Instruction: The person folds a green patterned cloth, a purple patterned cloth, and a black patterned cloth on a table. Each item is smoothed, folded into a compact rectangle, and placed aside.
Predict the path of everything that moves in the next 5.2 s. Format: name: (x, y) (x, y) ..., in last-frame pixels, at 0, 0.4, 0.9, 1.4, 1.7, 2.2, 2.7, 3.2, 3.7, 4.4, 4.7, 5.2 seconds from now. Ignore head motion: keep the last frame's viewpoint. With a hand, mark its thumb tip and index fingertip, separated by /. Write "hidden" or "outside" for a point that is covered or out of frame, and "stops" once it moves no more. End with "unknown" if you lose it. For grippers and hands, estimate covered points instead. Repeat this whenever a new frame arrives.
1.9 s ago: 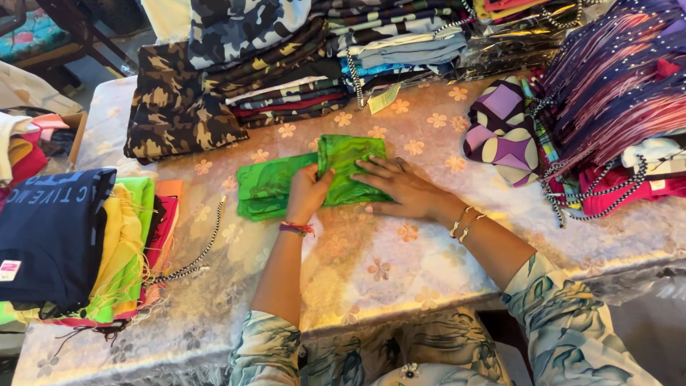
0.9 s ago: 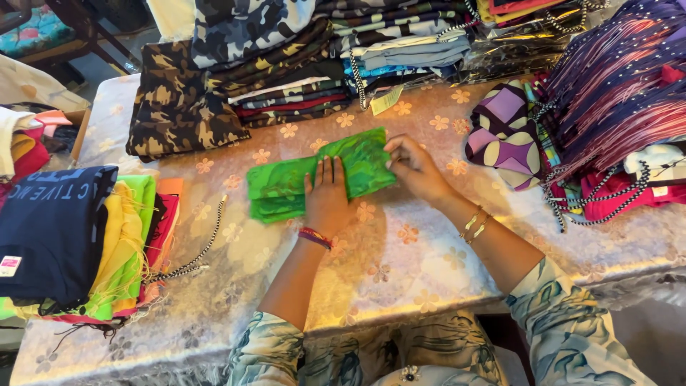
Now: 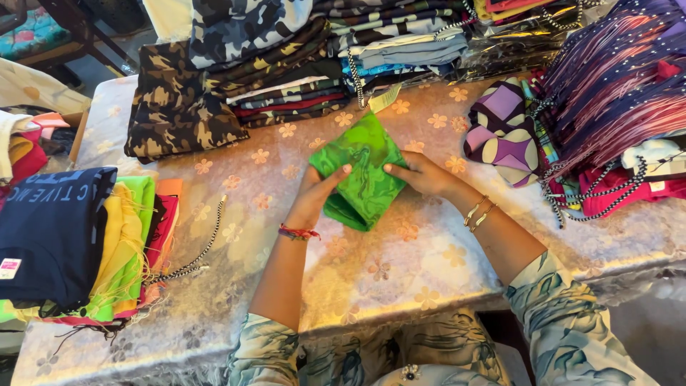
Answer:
green patterned cloth: (360, 172) (363, 195) (362, 196) (378, 182) (381, 175) (351, 171) (362, 167) (464, 115) (492, 128) (503, 116) stops
purple geometric patterned cloth: (502, 134) (502, 134) (502, 134) (502, 134) (502, 134) (501, 113) (371, 224) (362, 210) (361, 209) (361, 209) (356, 208) (360, 168)
left hand: (346, 168)/(342, 145) (331, 190)/(325, 184) (382, 201)/(375, 168) (390, 232)/(377, 154) (373, 179)/(373, 160) (335, 168)/(338, 158) (341, 167)/(343, 150) (372, 200)/(362, 166) (360, 197)/(355, 167) (349, 187)/(347, 180) (354, 168)/(356, 167) (333, 163)/(331, 160)
right hand: (386, 167)/(375, 165) (385, 171)/(379, 151) (386, 177)/(386, 166) (396, 154)/(396, 146) (413, 140)/(399, 132) (475, 137)/(500, 108) (405, 176)/(387, 138) (472, 116)/(483, 94) (508, 129)/(509, 105) (462, 165)/(464, 129) (392, 195)/(382, 155) (406, 160)/(404, 152)

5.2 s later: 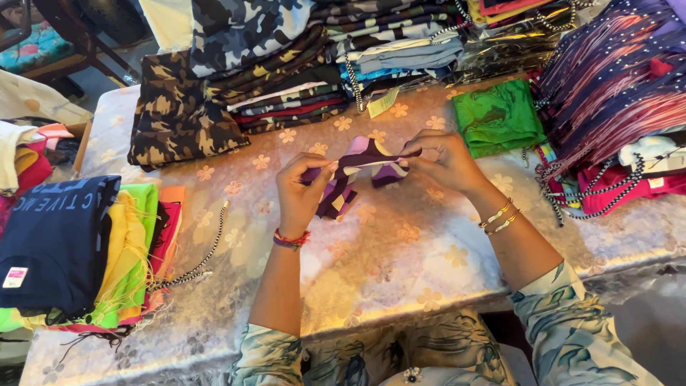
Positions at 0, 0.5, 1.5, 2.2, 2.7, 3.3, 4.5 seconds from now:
purple geometric patterned cloth: (358, 170) (382, 161) (360, 147) (346, 157) (341, 161) (347, 161) (331, 126)
left hand: (333, 166)/(330, 163) (319, 164)/(315, 163) (255, 161)/(250, 154) (315, 174)/(305, 157) (318, 180)/(303, 156) (300, 176)/(287, 163) (185, 175)/(183, 154)
right hand: (404, 162)/(403, 154) (430, 119)/(437, 101) (457, 108)/(458, 113) (414, 160)/(410, 133) (425, 139)/(424, 140) (443, 158)/(434, 144) (473, 118)/(466, 86)

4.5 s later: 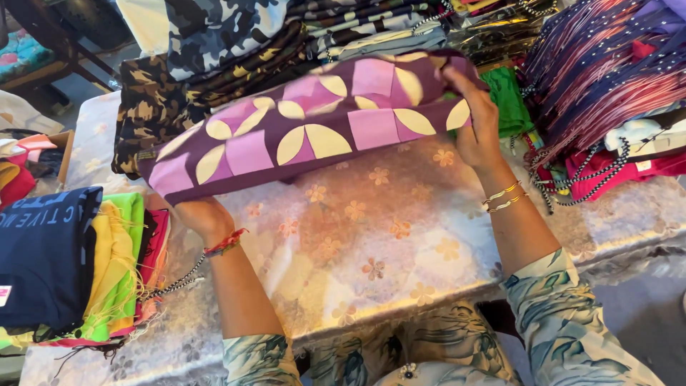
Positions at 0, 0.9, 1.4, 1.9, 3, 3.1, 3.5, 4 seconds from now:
purple geometric patterned cloth: (313, 123) (307, 140) (303, 142) (333, 155) (338, 155) (339, 157) (354, 147) (341, 146)
left hand: (170, 180)/(166, 158) (156, 180)/(170, 174) (164, 187)/(177, 168) (212, 206)/(214, 188) (244, 202)/(238, 195) (249, 211)/(244, 213) (251, 211)/(251, 204) (195, 173)/(197, 174)
right hand: (458, 109)/(449, 77) (441, 146)/(426, 132) (442, 122)/(430, 110) (457, 155)/(442, 150) (441, 145)/(439, 106) (449, 153)/(440, 137) (471, 96)/(470, 100) (471, 94)/(470, 97)

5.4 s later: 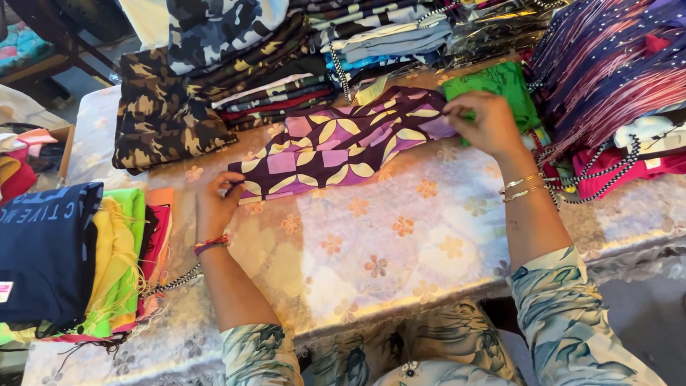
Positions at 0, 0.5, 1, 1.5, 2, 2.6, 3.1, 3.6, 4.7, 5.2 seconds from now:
purple geometric patterned cloth: (341, 146) (342, 145) (340, 141) (341, 131) (348, 148) (319, 112) (339, 140) (338, 167) stops
left hand: (241, 185)/(236, 179) (267, 199)/(264, 187) (250, 180)/(252, 178) (231, 171)/(231, 168) (256, 197)/(265, 192) (185, 162)/(182, 148) (218, 182)/(213, 179) (238, 209)/(244, 202) (252, 225)/(255, 203) (250, 224)/(248, 203)
right hand: (446, 121)/(446, 110) (435, 148)/(428, 134) (441, 128)/(437, 123) (453, 106)/(450, 100) (441, 139)/(435, 145) (448, 98)/(446, 95) (455, 125)/(456, 110) (448, 140)/(438, 138) (458, 165)/(431, 145) (454, 133)/(446, 124)

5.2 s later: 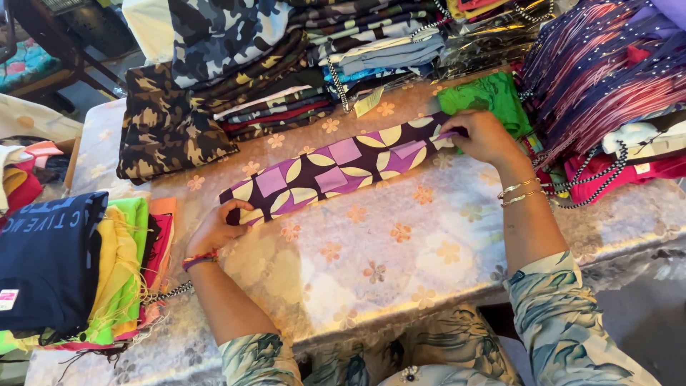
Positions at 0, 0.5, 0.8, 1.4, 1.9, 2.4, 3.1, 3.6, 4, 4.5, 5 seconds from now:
purple geometric patterned cloth: (338, 169) (349, 162) (350, 158) (346, 165) (349, 163) (347, 163) (352, 168) (352, 170) (353, 168) (342, 165) (343, 164)
left hand: (251, 232)/(249, 211) (260, 229)/(255, 206) (250, 201)/(252, 197) (263, 236)/(255, 212) (261, 230)/(258, 216) (260, 226)/(259, 220) (216, 198)/(214, 193) (233, 179)/(230, 175) (271, 162)/(267, 153) (216, 171)/(212, 167) (212, 172)/(209, 168)
right hand: (450, 140)/(442, 131) (468, 130)/(457, 117) (462, 132)/(457, 121) (462, 136)/(459, 127) (462, 162)/(455, 133) (462, 143)/(460, 135) (481, 105)/(476, 102) (446, 112)/(444, 99) (414, 131)/(406, 106) (449, 125)/(445, 110) (457, 107)/(461, 101)

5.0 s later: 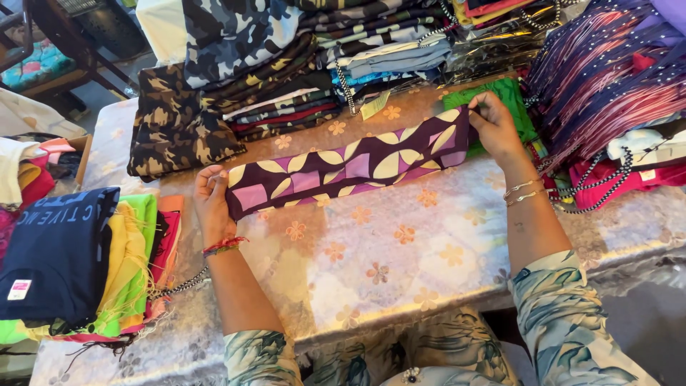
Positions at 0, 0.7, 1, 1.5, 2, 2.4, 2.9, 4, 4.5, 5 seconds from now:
left hand: (222, 172)/(219, 168) (261, 194)/(253, 177) (260, 186)/(246, 178) (251, 188)/(243, 185) (240, 183)/(231, 183) (253, 183)/(254, 179) (243, 196)/(241, 177) (334, 188)/(332, 178) (334, 199)/(331, 194) (346, 205)/(343, 178)
right hand: (465, 113)/(469, 106) (461, 126)/(464, 97) (462, 127)/(458, 121) (454, 133)/(451, 104) (447, 141)/(443, 138) (438, 147)/(436, 143) (469, 150)/(463, 145) (454, 159)/(453, 153) (448, 151)/(459, 133) (442, 158)/(464, 137)

